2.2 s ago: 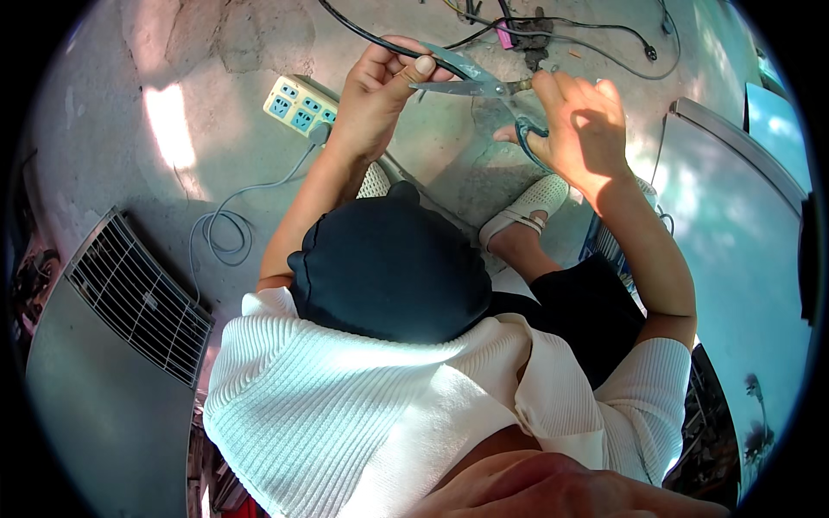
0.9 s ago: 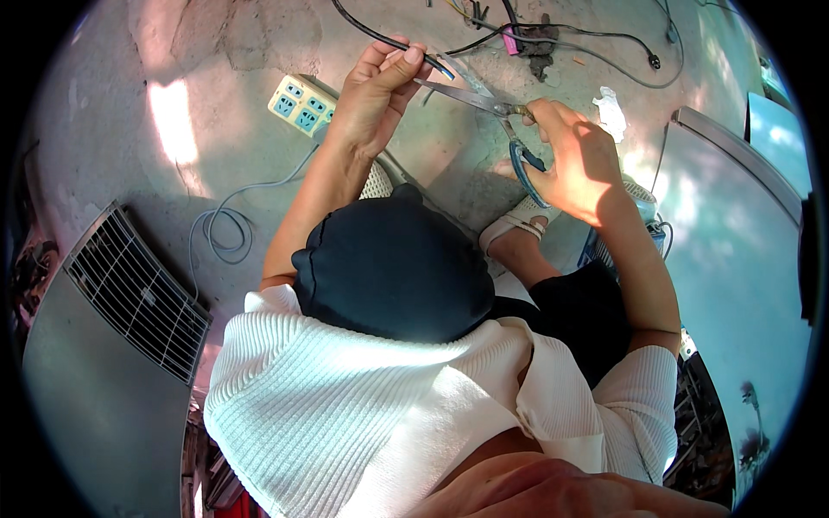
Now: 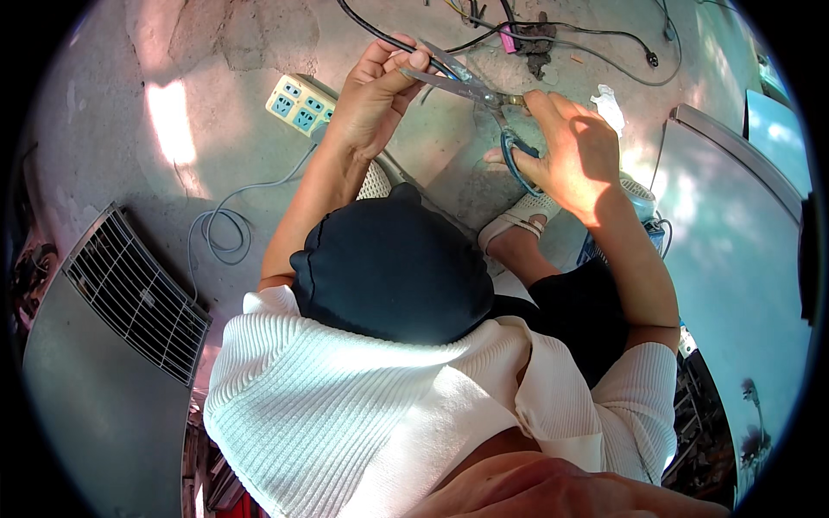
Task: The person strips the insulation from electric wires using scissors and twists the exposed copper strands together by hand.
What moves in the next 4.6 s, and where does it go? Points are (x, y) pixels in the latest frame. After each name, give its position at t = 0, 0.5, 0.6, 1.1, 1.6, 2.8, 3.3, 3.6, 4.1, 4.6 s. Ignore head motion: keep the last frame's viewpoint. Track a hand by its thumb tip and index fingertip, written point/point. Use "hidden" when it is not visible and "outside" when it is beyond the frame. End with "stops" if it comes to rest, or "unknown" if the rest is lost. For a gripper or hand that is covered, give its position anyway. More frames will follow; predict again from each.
scissors with dark blue handles: (494, 100) (496, 96) (496, 95) (527, 61) (528, 50) (502, 39) (499, 34) (487, 32) (463, 94) (470, 91)
black appliance power cable: (376, 31) (375, 30) (375, 30) (372, 31) outside (324, 0) outside outside outside outside
left hand: (414, 56)/(413, 42) (413, 57)/(412, 42) (412, 56)/(412, 42) (413, 49)/(410, 47) (411, 48)/(411, 46) (397, 54)/(387, 58) (418, 61)/(414, 45) (405, 50)/(404, 42) (378, 46)/(379, 45) (400, 60)/(393, 56)
right hand: (513, 146)/(534, 114) (518, 143)/(542, 115) (521, 143)/(545, 114) (481, 95)/(503, 83) (458, 60)/(490, 59) (452, 55)/(472, 49) (440, 64)/(462, 47) (423, 60)/(447, 42) (472, 116)/(485, 115) (400, 61)/(396, 80)

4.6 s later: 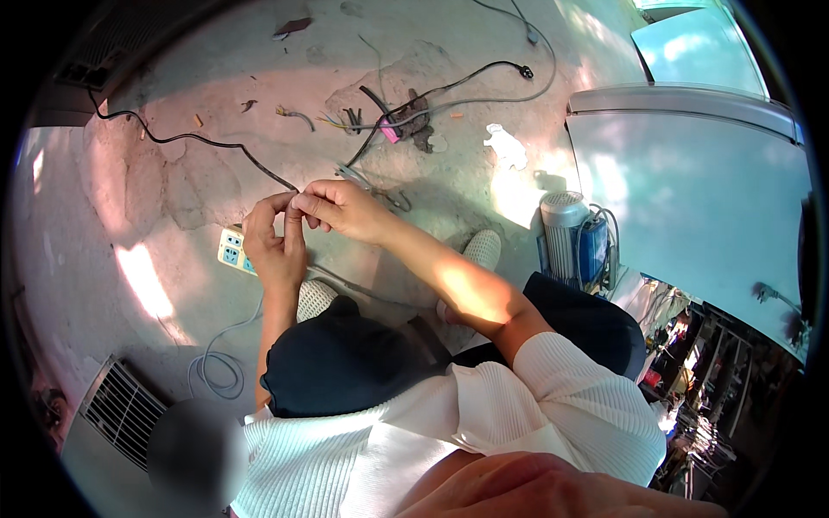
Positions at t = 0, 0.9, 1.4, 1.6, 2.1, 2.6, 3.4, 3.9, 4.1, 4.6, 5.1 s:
black appliance power cable: (201, 139) (208, 130) (199, 151) (183, 157) (209, 190) (179, 178) (88, 201) (84, 136) (90, 133) (149, 151) (161, 113)
left hand: (297, 200)/(291, 199) (304, 214)/(290, 196) (244, 224)/(244, 225) (218, 238)/(224, 240) (212, 251)/(215, 252) (218, 198)/(246, 172) (187, 122)/(195, 117) (113, 100)/(123, 106) (105, 119)/(115, 126) (75, 209)/(85, 207) (186, 120)/(188, 127)
right hand: (297, 201)/(302, 216) (306, 207)/(313, 210) (261, 234)/(274, 235) (244, 252)/(257, 251) (238, 263)/(251, 257) (289, 196)/(298, 215) (195, 113)/(216, 142) (116, 107)/(127, 127) (110, 128)/(116, 147) (139, 206)/(164, 204) (206, 157)/(204, 119)

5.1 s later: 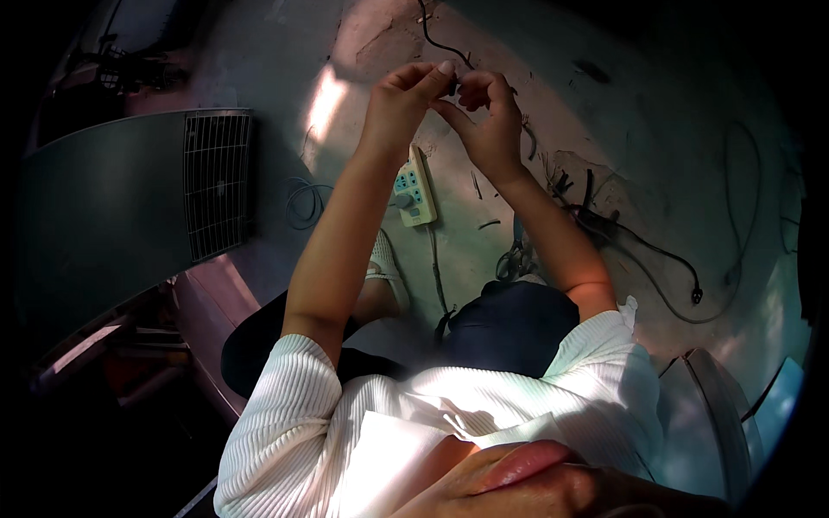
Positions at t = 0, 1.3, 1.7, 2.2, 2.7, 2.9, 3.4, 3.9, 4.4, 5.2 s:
black appliance power cable: (437, 44) (467, 97) (458, 100) (458, 95) (465, 103) (464, 103) (445, 124) (471, 127) (501, 152) (508, 151)
left hand: (448, 70)/(448, 72) (533, 159)/(520, 173) (509, 168)/(504, 156) (479, 147)/(491, 148) (494, 170)/(499, 179) (499, 179)/(504, 188) (445, 182)/(463, 187) (431, 161)/(472, 162) (494, 180)/(513, 183) (521, 225)/(523, 196)
right hand: (438, 107)/(462, 81) (541, 135)/(540, 138) (522, 126)/(516, 133) (492, 143)/(488, 148) (497, 155)/(497, 157) (501, 155)/(499, 155) (553, 143)/(543, 145) (493, 177)/(495, 163) (508, 206)/(509, 201) (543, 193)/(542, 189)

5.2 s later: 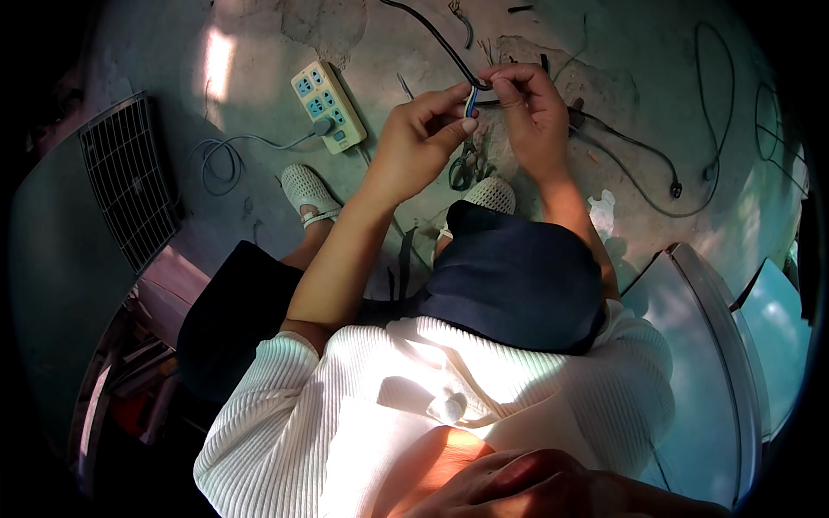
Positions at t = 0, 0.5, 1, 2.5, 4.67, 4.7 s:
scissors with dark blue handles: (469, 153) (469, 153) (469, 153) (502, 123) (512, 108) (512, 109)
black appliance power cable: (440, 38) (451, 40) (443, 45) (434, 7) (402, 16) (403, 16)
left hand: (472, 126)/(469, 90) (459, 81)/(464, 76) (450, 99)/(453, 89) (442, 54)/(443, 40) (489, 51)/(481, 42) (489, 51)/(481, 43)
right hand: (497, 83)/(494, 78) (486, 71)/(487, 69) (486, 76)/(484, 78) (476, 144)/(489, 129) (499, 130)/(490, 124) (499, 129)/(490, 124)

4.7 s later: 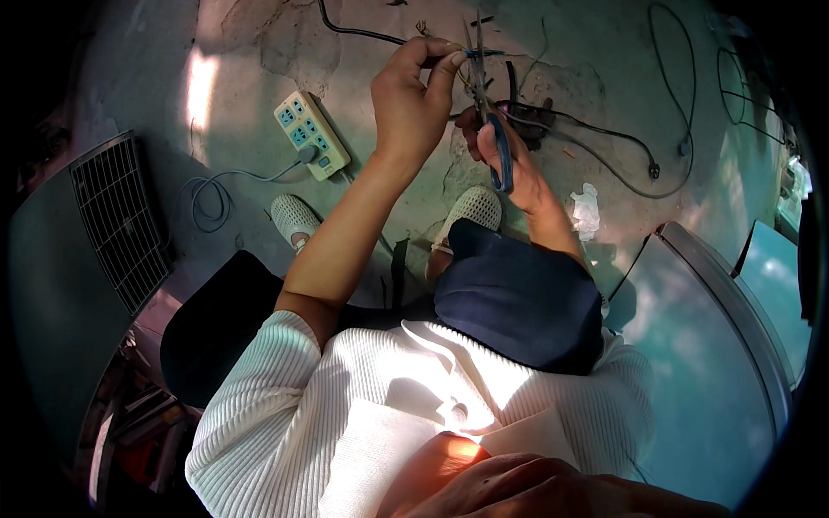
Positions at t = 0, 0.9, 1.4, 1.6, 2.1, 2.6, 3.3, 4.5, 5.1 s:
scissors with dark blue handles: (484, 106) (478, 106) (477, 105) (494, 101) (554, 62) stops
black appliance power cable: (376, 35) (373, 39) (375, 41) (373, 41) (376, 44) (387, 61) (375, 70) (447, 61) (460, 64)
black heat-shrink tube: (513, 82) (513, 82) (513, 82) (513, 82) (513, 82) (512, 80) (450, 129) (533, 147) (521, 142)
left hand: (457, 59)/(449, 52) (457, 61)/(448, 56) (453, 59)/(444, 57) (449, 59)/(438, 55) (407, 72)/(414, 67) (417, 102)/(429, 98) (419, 101)/(425, 102) (489, 110)/(488, 100) (501, 113)/(499, 108)
right hand: (474, 129)/(467, 129) (478, 122)/(464, 141) (470, 130)/(473, 148) (488, 112)/(486, 131) (527, 79)/(537, 73) (529, 71)/(534, 68) (442, 127)/(435, 115) (520, 145)/(518, 136) (522, 147)/(519, 137)

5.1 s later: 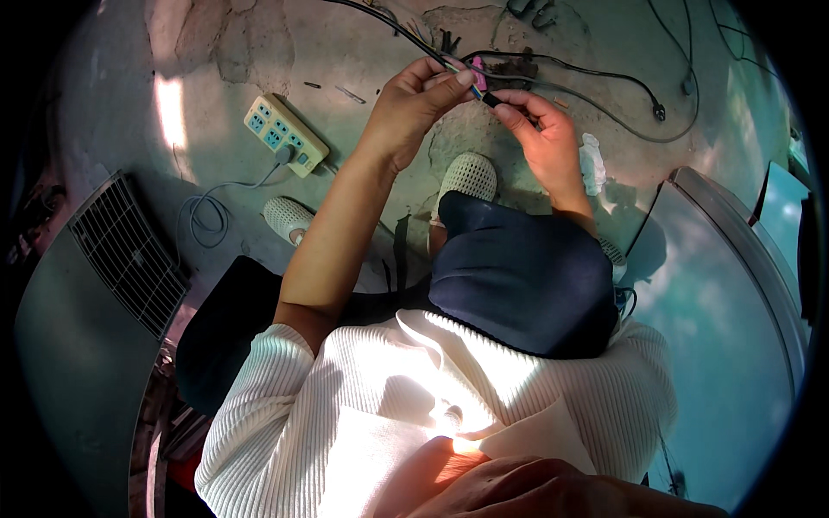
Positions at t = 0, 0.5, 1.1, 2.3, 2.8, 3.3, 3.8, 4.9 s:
black appliance power cable: (407, 32) (401, 34) (377, 19) (370, 15) (342, 12) (358, 13) (339, 2) outside
black heat-shrink tube: (496, 104) (485, 102) (472, 80) (472, 86) (457, 81) (434, 68) (403, 46) (386, 21)
left hand: (465, 76)/(462, 71) (466, 76)/(462, 71) (409, 34)/(420, 38) (399, 29)/(396, 31) (364, 13)/(368, 16) outside outside outside
right hand: (497, 109)/(493, 98) (488, 110)/(486, 96) (453, 76)/(458, 64) (467, 53)/(449, 55) (434, 58)/(427, 64) (414, 48)/(401, 53) (389, 28)/(376, 40) (406, 24)/(381, 46)

